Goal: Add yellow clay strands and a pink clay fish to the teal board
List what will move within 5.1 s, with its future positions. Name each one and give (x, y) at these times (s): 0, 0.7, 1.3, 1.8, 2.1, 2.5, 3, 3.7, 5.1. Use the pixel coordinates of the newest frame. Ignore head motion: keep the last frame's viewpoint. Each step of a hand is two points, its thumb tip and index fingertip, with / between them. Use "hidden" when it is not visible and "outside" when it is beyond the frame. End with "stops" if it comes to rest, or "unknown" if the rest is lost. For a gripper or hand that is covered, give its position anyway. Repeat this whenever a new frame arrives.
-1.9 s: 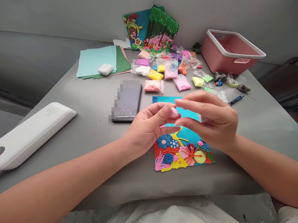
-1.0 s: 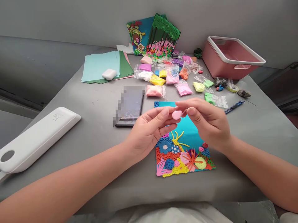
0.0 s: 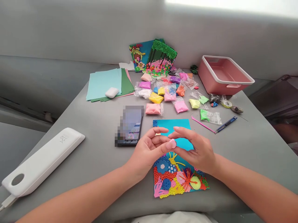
small pink clay piece: (173, 144) (172, 136) (170, 135) (169, 141) (170, 143) (171, 146) (170, 144) (169, 144) (173, 143)
left hand: (174, 142)/(168, 132) (166, 132)/(168, 130) (165, 132)/(167, 132) (172, 141)/(166, 132) (173, 142)/(167, 133) (174, 145)/(170, 134) (173, 142)/(167, 130) stops
right hand: (172, 147)/(173, 128) (176, 141)/(173, 130) (173, 145)/(172, 129) (176, 144)/(168, 135) (176, 145)/(169, 137) (171, 159)/(165, 138) (178, 160)/(167, 140) (176, 153)/(168, 140) (175, 146)/(171, 145)

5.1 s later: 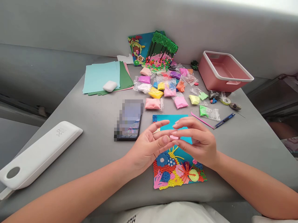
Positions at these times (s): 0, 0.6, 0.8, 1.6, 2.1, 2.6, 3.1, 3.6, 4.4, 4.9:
small pink clay piece: (174, 137) (175, 144) (176, 144) (174, 139) (169, 143) (172, 142) (172, 140) (172, 142) (172, 138) (172, 137)
left hand: (173, 135)/(168, 123) (176, 141)/(175, 128) (176, 143)/(175, 128) (174, 138)/(172, 128) (171, 133)/(168, 126) (171, 133)/(169, 125) (173, 133)/(167, 123) (176, 139)/(168, 125) (173, 133)/(166, 122) (171, 132)/(167, 123)
right hand: (176, 139)/(172, 138) (173, 145)/(170, 143) (174, 147)/(169, 143) (172, 147)/(171, 138) (178, 137)/(166, 134) (172, 143)/(166, 138) (172, 143)/(170, 135) (173, 146)/(169, 138) (173, 140)/(170, 136) (173, 139)/(169, 137)

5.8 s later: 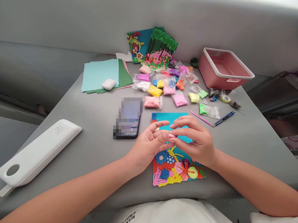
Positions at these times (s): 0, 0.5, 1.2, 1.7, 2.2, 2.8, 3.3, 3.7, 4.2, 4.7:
small pink clay piece: (171, 136) (170, 131) (170, 130) hidden hidden hidden hidden hidden (188, 130) (191, 119)
left hand: (171, 130)/(169, 124) (170, 131)/(169, 124) (159, 118)/(166, 120) (168, 125)/(171, 126) (159, 116)/(177, 123) (150, 100)/(176, 101) (147, 99)/(172, 97) (151, 93)/(176, 90) (158, 98)/(177, 99) (173, 127)/(171, 132)
right hand: (171, 137)/(170, 136) (172, 136)/(168, 130) (184, 120)/(174, 122) (173, 136)/(170, 135) (176, 144)/(162, 143) (164, 189)/(152, 147) (171, 183)/(160, 134) (185, 176)/(170, 136) (187, 131)/(188, 125) (190, 116)/(188, 114)

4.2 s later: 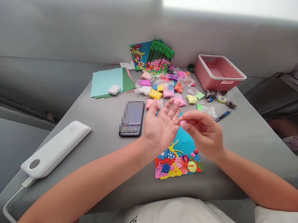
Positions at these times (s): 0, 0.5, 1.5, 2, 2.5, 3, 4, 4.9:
small pink clay piece: (183, 123) (186, 115) (178, 120) (182, 121) (173, 131) stops
left hand: (157, 99)/(174, 99) (170, 123)/(169, 128) (169, 121)/(167, 125) (169, 122)/(167, 126) (172, 125)/(172, 122) (172, 127)/(172, 122) (172, 128)/(174, 121) (172, 128)/(174, 120)
right hand: (182, 125)/(182, 118) (185, 112)/(184, 112) (177, 124)/(176, 116) (180, 121)/(178, 123) (171, 134)/(171, 131) (173, 133)/(168, 132) (173, 132)/(169, 132) (172, 134)/(169, 135)

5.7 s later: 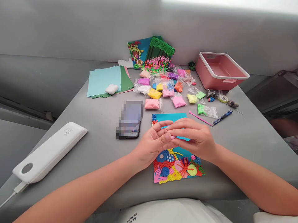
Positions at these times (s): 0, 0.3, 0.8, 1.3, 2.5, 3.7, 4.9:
left hand: (172, 133)/(172, 124) (172, 131)/(173, 123) (171, 130)/(173, 123) (171, 132)/(173, 123) (173, 136)/(172, 122) (168, 128)/(172, 124) (173, 131)/(169, 123)
right hand: (172, 139)/(167, 137) (171, 140)/(168, 136) (170, 141)/(167, 137) (171, 140)/(168, 139) (170, 139)/(167, 139) (175, 133)/(170, 130) (172, 138)/(168, 133)

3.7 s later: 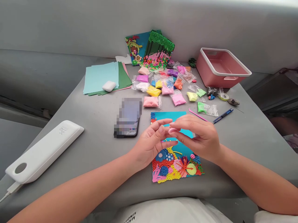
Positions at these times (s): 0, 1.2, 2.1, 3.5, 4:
left hand: (167, 126)/(171, 122) (172, 130)/(168, 122) (172, 131)/(168, 123) (172, 130)/(172, 122) (172, 128)/(172, 124)

